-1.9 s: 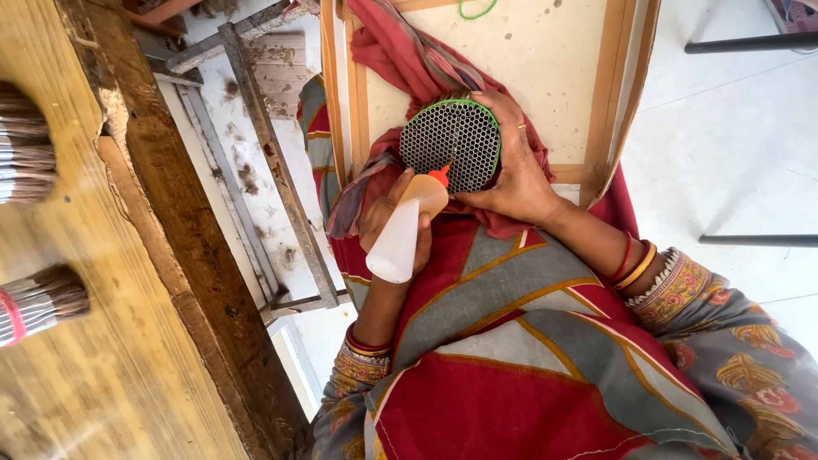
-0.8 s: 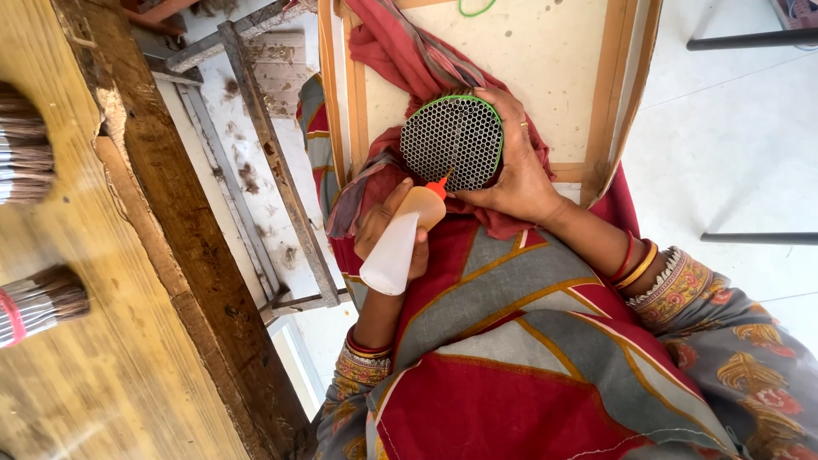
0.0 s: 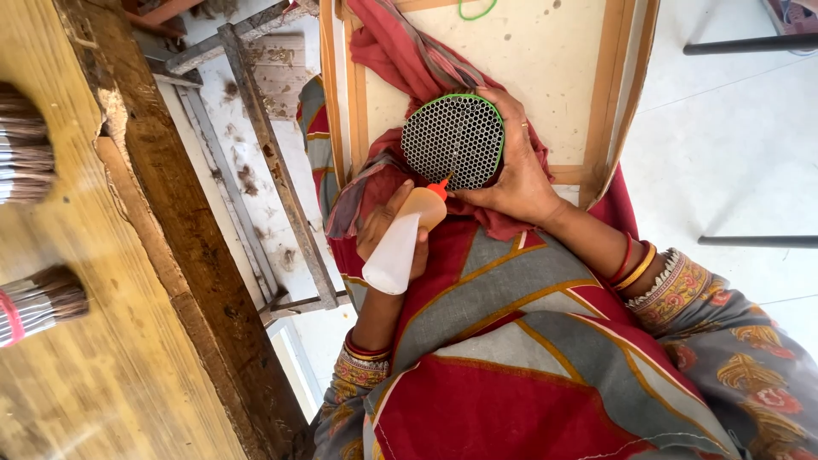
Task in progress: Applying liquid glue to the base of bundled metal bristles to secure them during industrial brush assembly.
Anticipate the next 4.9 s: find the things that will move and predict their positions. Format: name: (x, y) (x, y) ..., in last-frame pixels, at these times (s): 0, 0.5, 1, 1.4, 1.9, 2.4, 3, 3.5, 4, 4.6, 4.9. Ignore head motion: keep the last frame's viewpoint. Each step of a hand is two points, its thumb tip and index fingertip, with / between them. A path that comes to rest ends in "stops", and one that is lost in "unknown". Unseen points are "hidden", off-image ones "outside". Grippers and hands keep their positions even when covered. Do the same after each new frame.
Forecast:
translucent glue squeeze bottle with red nozzle: (404, 239) (403, 239) (402, 246) (390, 239) (397, 186) (407, 194) (415, 188) (416, 191) (415, 197) stops
left hand: (426, 224)/(414, 205) (426, 226)/(415, 205) (426, 227)/(412, 201) (404, 226)/(399, 197) (417, 166)/(398, 134) (429, 174)/(411, 148) (438, 168)/(424, 153) (438, 172)/(422, 158) (438, 178)/(421, 160) stops

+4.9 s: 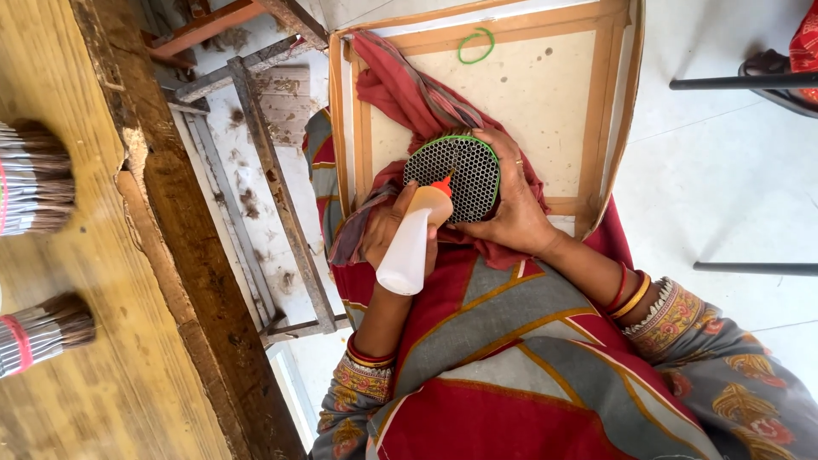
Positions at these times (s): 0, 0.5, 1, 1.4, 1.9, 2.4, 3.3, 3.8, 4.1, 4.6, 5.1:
translucent glue squeeze bottle with red nozzle: (414, 238) (410, 240) (410, 245) (409, 248) (411, 241) (386, 254) (416, 260) (414, 260) (412, 261) stops
left hand: (435, 220)/(417, 205) (436, 224)/(424, 208) (432, 229)/(418, 214) (431, 231)/(413, 208) (427, 225)/(410, 194) (404, 241)/(395, 208) (439, 241)/(422, 223) (435, 241)/(418, 225) (434, 243)/(422, 224) (437, 245)/(418, 219) (433, 249)/(413, 225)

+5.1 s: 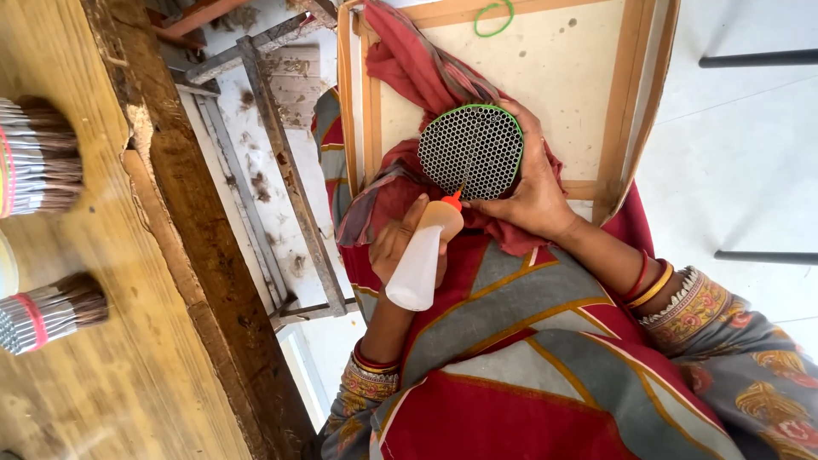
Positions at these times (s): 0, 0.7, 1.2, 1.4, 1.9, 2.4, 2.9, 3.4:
translucent glue squeeze bottle with red nozzle: (423, 253) (422, 256) (422, 258) (420, 265) (377, 226) (394, 195) (410, 196) (416, 201)
left hand: (448, 235)/(427, 210) (444, 239)/(427, 210) (444, 241)/(425, 213) (443, 247)/(422, 215) (393, 221)/(392, 185) (414, 181)/(400, 142) (430, 182)/(411, 149) (436, 187)/(424, 163)
right hand: (467, 205)/(506, 101) (463, 204)/(509, 98) (461, 202)/(508, 99) (461, 203)/(508, 98) (462, 209)/(496, 108) stops

